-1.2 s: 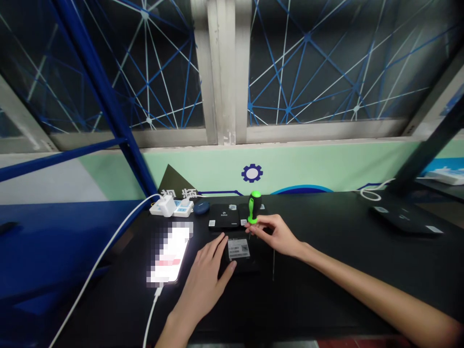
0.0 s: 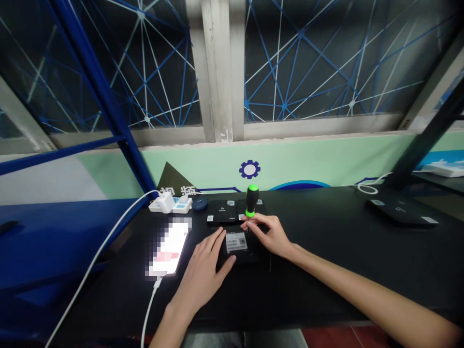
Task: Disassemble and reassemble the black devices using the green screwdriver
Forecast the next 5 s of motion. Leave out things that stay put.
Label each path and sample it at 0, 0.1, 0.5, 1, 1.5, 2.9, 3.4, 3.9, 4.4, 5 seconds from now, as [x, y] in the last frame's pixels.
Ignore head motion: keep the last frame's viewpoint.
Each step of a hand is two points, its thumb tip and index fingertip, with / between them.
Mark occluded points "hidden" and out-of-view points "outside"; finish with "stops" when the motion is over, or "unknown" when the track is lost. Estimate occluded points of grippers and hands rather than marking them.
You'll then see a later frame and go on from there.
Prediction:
lime green and black screwdriver: [250, 211] [250, 211] [252, 212] [251, 209] [275, 202] [273, 207] [275, 207] [276, 206] [273, 215] [263, 220]
black set-top box: [237, 246] [237, 247] [238, 248] [237, 247] [240, 252] [244, 258] [244, 259] [239, 248] stops
left hand: [233, 257]/[230, 231] [235, 259]/[229, 231] [234, 259]/[229, 230] [234, 259]/[228, 231] [235, 263]/[232, 238] [242, 277]/[233, 238] [230, 256]/[236, 242] [229, 254]/[232, 250] [231, 258]/[228, 232] [237, 256]/[232, 230]
right hand: [248, 224]/[242, 224] [247, 224]/[244, 225] [247, 225]/[242, 222] [247, 223]/[246, 223] [262, 208]/[257, 210] [267, 204]/[263, 206] [269, 204]/[264, 207] [270, 202]/[266, 206] [266, 214]/[263, 221] [256, 226]/[255, 236]

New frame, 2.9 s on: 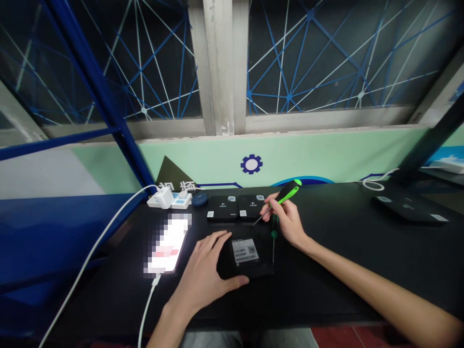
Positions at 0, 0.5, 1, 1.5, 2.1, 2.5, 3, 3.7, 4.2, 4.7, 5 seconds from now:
lime green and black screwdriver: [278, 203] [279, 203] [281, 202] [278, 212] [268, 217] [264, 222] [261, 221] [297, 198] [296, 206] [292, 220] [291, 222]
black set-top box: [246, 256] [247, 257] [241, 245] [240, 245] [242, 242] [242, 240] [244, 240] [244, 241] [244, 242] [246, 251] [246, 246]
left hand: [244, 276]/[234, 235] [231, 253]/[238, 239] [230, 251]/[233, 247] [232, 255]/[229, 228] [239, 254]/[234, 226] [241, 257]/[236, 224] [239, 254]/[237, 222] [237, 240]/[239, 224] [236, 239]/[223, 235] [238, 245]/[223, 239] [233, 231]/[223, 233]
right hand: [271, 199]/[266, 202] [273, 199]/[268, 203] [274, 198]/[269, 202] [270, 211]/[266, 218] [260, 223]/[258, 233] [258, 242]/[261, 241] [256, 237]/[261, 241] [286, 199]/[282, 192] [281, 197]/[290, 208] [279, 210]/[291, 217] [279, 211]/[292, 219]

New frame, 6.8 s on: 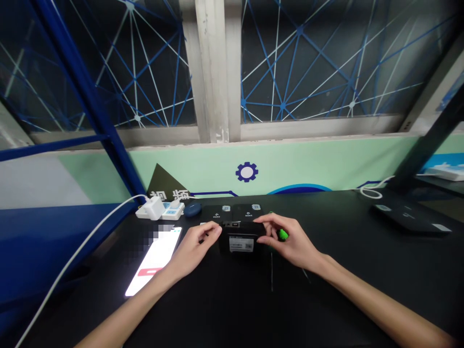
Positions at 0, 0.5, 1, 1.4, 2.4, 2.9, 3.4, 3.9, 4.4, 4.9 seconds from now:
black set-top box: [241, 238] [245, 245] [244, 257] [243, 258] [237, 264] [234, 267] stops
left hand: [222, 228]/[219, 242] [226, 242]/[234, 238] [228, 246]/[233, 239] [227, 243]/[231, 239] [228, 249]/[231, 236] [231, 260]/[224, 244] [227, 248]/[211, 245] [225, 246]/[206, 247] [224, 246]/[202, 256] [221, 245]/[200, 263]
right hand: [258, 238]/[255, 223] [263, 250]/[258, 238] [264, 298]/[249, 263] [264, 301]/[245, 266] [264, 277]/[250, 257] [260, 273]/[252, 256] stops

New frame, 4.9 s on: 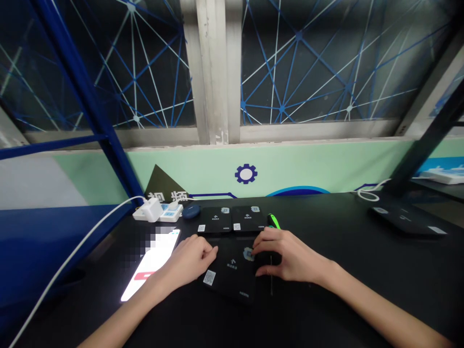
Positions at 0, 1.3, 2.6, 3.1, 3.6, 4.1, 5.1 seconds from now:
black set-top box: [232, 268] [239, 267] [248, 217] stops
black set-top box: [215, 219] [215, 219] [212, 220] [211, 228] [213, 243] [226, 265] [236, 267]
left hand: [220, 248]/[199, 267] [211, 250]/[194, 255] [216, 244]/[221, 222] [215, 244]/[218, 237] [217, 246]/[214, 226] [231, 265]/[227, 235] [209, 229]/[212, 227]
right hand: [258, 277]/[254, 258] [258, 309]/[238, 249] [252, 235]/[246, 210] [251, 230]/[245, 207] [259, 217]/[253, 206] [262, 221]/[261, 224] [253, 300]/[236, 238]

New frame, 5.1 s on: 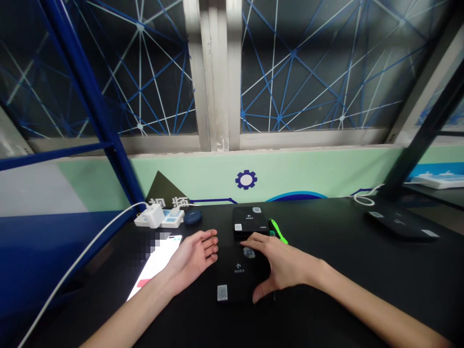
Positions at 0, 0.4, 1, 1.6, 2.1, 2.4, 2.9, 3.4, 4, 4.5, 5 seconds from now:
black set-top box: [239, 272] [240, 276] [245, 272] [244, 258] [243, 251] [241, 257] [240, 262] stops
right hand: [257, 304]/[238, 243] [259, 304]/[243, 251] [259, 294]/[241, 242] [252, 263]/[245, 232] [256, 250]/[249, 241] [253, 264]/[242, 247] [253, 295]/[239, 270] [257, 259]/[250, 255] [271, 245]/[283, 250] [250, 309]/[241, 258] [255, 294]/[239, 269]

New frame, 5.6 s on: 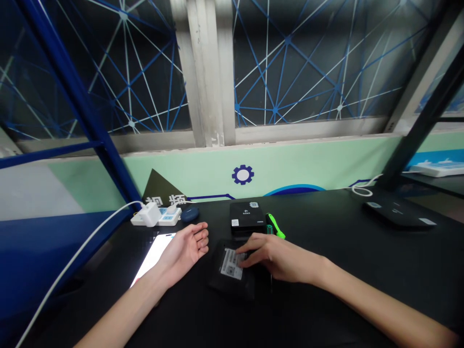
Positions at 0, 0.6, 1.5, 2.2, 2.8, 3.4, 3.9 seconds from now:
small dark green screwdriver: [271, 254] [271, 254] [268, 250] [269, 231] [262, 214] [259, 223] [258, 219]
left hand: [204, 227]/[206, 225] [205, 228]/[207, 226] [205, 228]/[207, 228] [207, 228]/[208, 229] [207, 228]/[209, 229] [209, 229]/[211, 231] [212, 231]/[214, 238]
right hand: [268, 259]/[238, 269] [258, 264]/[242, 268] [262, 243]/[266, 252] [262, 219]/[264, 224] [261, 214]/[259, 207] [253, 224]/[260, 212] [252, 219]/[259, 212]

